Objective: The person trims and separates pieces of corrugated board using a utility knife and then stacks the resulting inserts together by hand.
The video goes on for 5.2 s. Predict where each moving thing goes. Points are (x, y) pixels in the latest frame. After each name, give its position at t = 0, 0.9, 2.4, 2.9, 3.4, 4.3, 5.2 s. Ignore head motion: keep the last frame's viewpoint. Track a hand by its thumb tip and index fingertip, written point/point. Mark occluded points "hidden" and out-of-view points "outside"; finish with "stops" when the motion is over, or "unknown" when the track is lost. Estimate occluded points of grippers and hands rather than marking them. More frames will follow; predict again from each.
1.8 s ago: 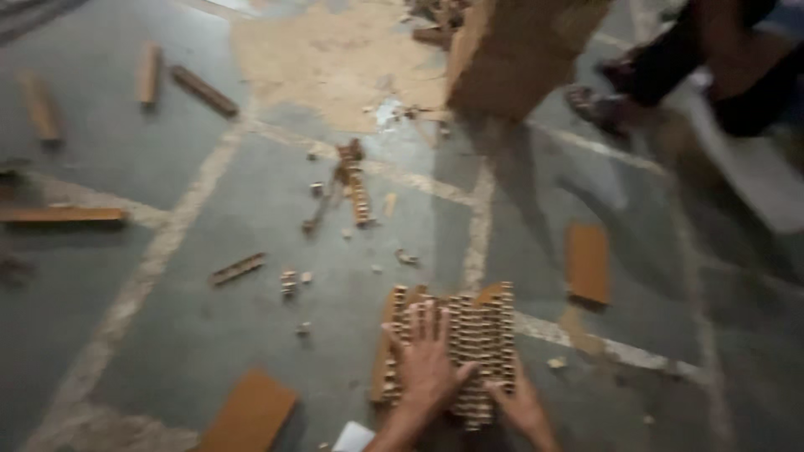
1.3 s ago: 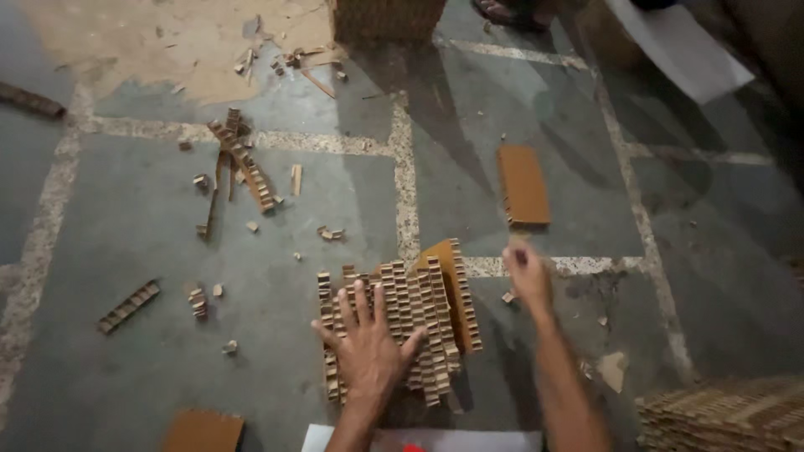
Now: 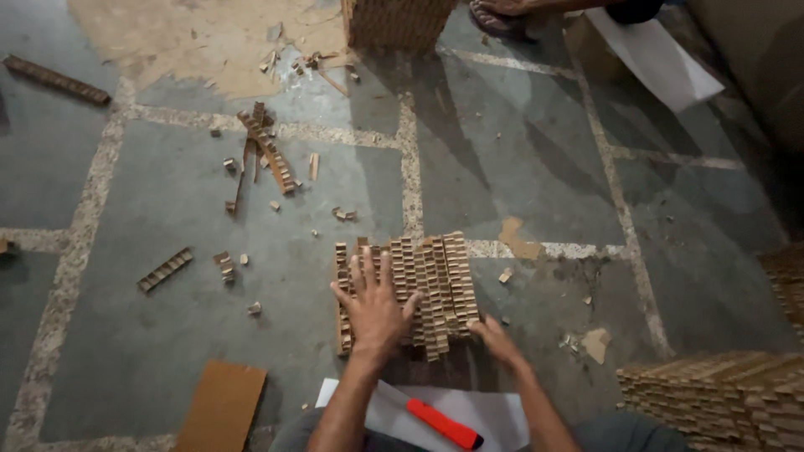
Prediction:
stack of honeycomb cardboard inserts: (404, 295) (426, 267) (417, 291) (437, 285) (426, 288) (445, 266) outside
left hand: (421, 295)/(382, 251) (376, 309)/(342, 267) (380, 303)/(359, 289) (370, 299)/(357, 277) (344, 288)/(361, 279) (378, 285)/(368, 294) outside
right hand: (470, 317)/(461, 306) (471, 313)/(476, 292) (459, 300)/(460, 295) (453, 327)/(457, 310) (456, 324)/(454, 320) (538, 322)/(547, 272) outside

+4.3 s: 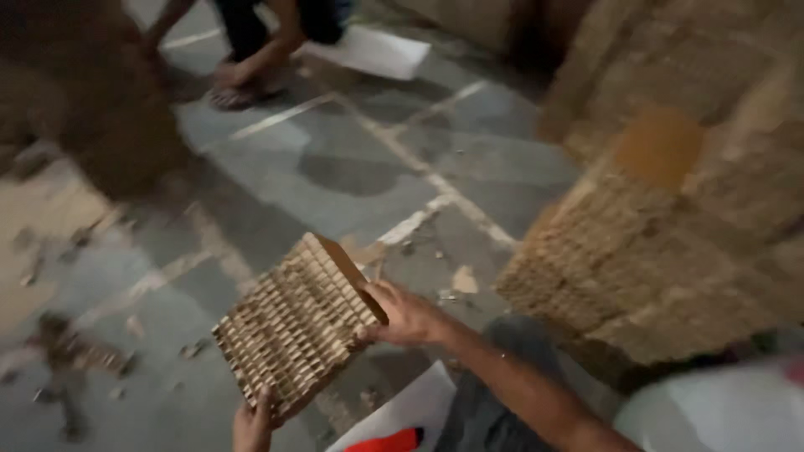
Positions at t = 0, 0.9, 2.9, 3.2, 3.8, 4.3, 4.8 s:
stack of honeycomb cardboard inserts: (299, 326) (756, 124) hidden hidden hidden hidden hidden
red utility knife: (381, 443) (381, 443) (381, 443) (381, 443) outside outside (263, 394)
rectangular cardboard template piece: outside outside outside outside outside outside (214, 451)
left hand: (266, 377)/(271, 387) (620, 141)/(629, 158) (415, 320)/(387, 296) outside outside outside unknown
right hand: (366, 333)/(369, 279) outside unknown

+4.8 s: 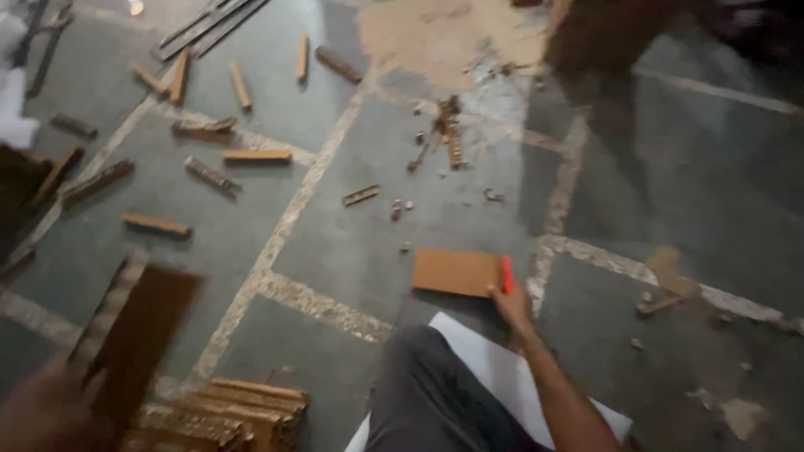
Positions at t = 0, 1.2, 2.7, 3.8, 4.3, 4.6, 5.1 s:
red utility knife: (506, 276) (616, 361) (593, 335) (566, 335) (666, 345) (664, 328) (593, 183)
rectangular cardboard template piece: (457, 272) (580, 330) (560, 333) stops
long honeycomb cardboard strip: hidden (347, 313) (359, 299) (358, 296) (395, 294) (379, 292) (345, 301)
narrow cardboard offcut: hidden hidden hidden (595, 294) (633, 328) (650, 337) (432, 128)
right hand: (486, 286)/(497, 289) (580, 350)/(578, 351) (569, 340)/(584, 311) (556, 360)/(561, 330) (631, 341)/(662, 330) (636, 321)/(654, 323) (562, 207)/(568, 197)

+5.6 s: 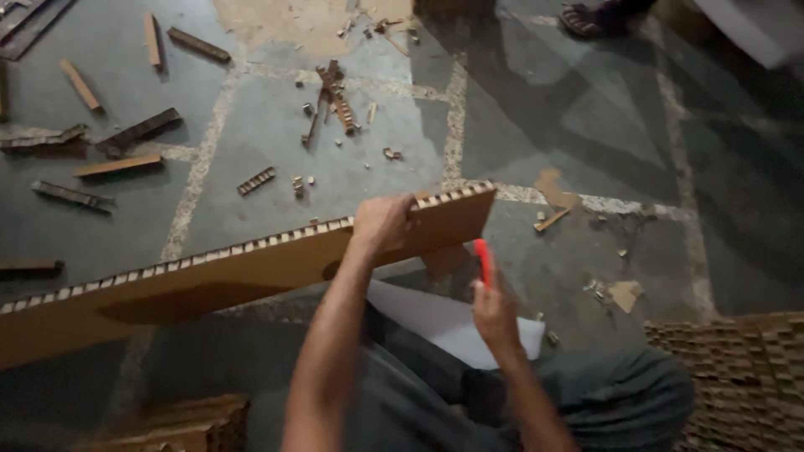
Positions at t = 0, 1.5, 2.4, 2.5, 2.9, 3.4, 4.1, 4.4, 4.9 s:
red utility knife: (484, 264) (454, 290) (511, 255) (480, 267) (490, 254) (452, 231) (532, 259) (485, 248) (453, 230)
long honeycomb cardboard strip: (245, 274) (237, 278) (214, 289) (221, 290) (238, 285) (248, 283) (227, 296) (235, 292) (245, 283)
rectangular cardboard insert: hidden hidden hidden hidden hidden hidden (580, 181) (626, 189) (626, 189)
left hand: (416, 222)/(407, 210) (414, 226)/(404, 213) (361, 234)/(354, 226) (381, 231)/(374, 222) (417, 224)/(408, 214) (419, 221)/(412, 209) (374, 228)/(371, 223) (412, 229)/(405, 216) (417, 221)/(408, 208)
right hand: (480, 283)/(492, 252) (457, 296)/(453, 275) (500, 270)/(509, 244) (488, 274)/(491, 248) (486, 275)/(500, 243) (453, 261)/(455, 226) (519, 272)/(533, 244) (484, 273)/(497, 240) (455, 260)/(456, 224)

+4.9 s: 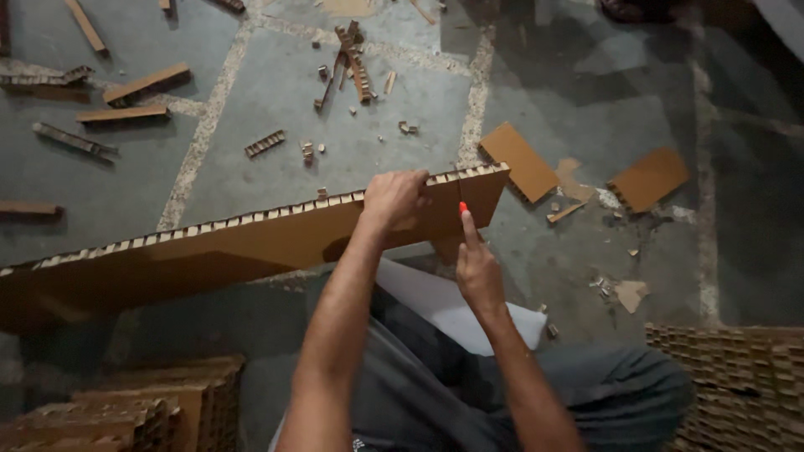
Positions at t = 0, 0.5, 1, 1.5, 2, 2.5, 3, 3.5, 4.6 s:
red utility knife: (464, 213) (459, 275) (479, 252) (485, 270) (455, 217) (453, 210) (450, 281) (522, 241) (446, 225)
long honeycomb cardboard strip: (245, 249) (239, 246) (211, 267) (226, 260) (239, 254) (242, 255) (215, 261) (223, 265) (249, 253)
rectangular cardboard insert: hidden hidden (507, 193) (525, 191) stops
rectangular cardboard insert: hidden hidden hidden hidden hidden hidden (472, 203) (643, 206) (644, 235)
left hand: (428, 202)/(419, 187) (426, 202)/(418, 187) (409, 216)/(407, 199) (416, 207)/(408, 194) (418, 203)/(409, 188) (419, 201)/(410, 184) (415, 202)/(409, 188) (382, 210)/(376, 197) (413, 200)/(409, 188)
right hand: (462, 245)/(468, 208) (460, 285)/(458, 260) (476, 268)/(477, 236) (474, 284)/(485, 259) (453, 248)/(460, 212) (452, 240)/(457, 204) (452, 277)/(444, 249) (512, 259)/(531, 227) (447, 260)/(449, 224)

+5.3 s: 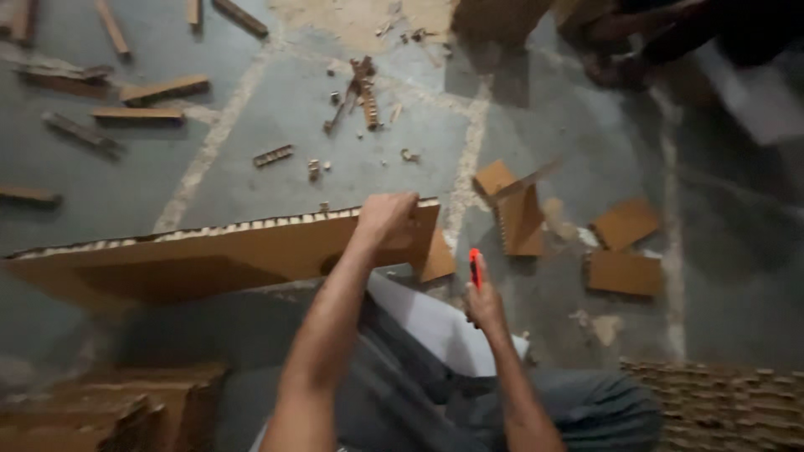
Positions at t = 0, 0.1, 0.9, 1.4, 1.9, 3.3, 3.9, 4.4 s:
red utility knife: (475, 267) (473, 281) (446, 243) (443, 231) (448, 278) (445, 227) (435, 277) (484, 263)
long honeycomb cardboard strip: (226, 257) (221, 259) (284, 250) (286, 248) (255, 255) (318, 244) (293, 242) (344, 243)
rectangular cardboard insert: (525, 185) (536, 183) (553, 182) stops
rectangular cardboard insert: hidden hidden hidden hidden (461, 213) (486, 157) stops
rectangular cardboard insert: hidden hidden hidden hidden hidden hidden (469, 221) (528, 229)
right hand: (471, 284)/(482, 252) (470, 299)/(482, 268) (445, 272)/(454, 238) (442, 267)/(447, 231) (448, 288)/(450, 261) (442, 258)/(449, 222) (443, 294)/(440, 265) (476, 285)/(496, 254)

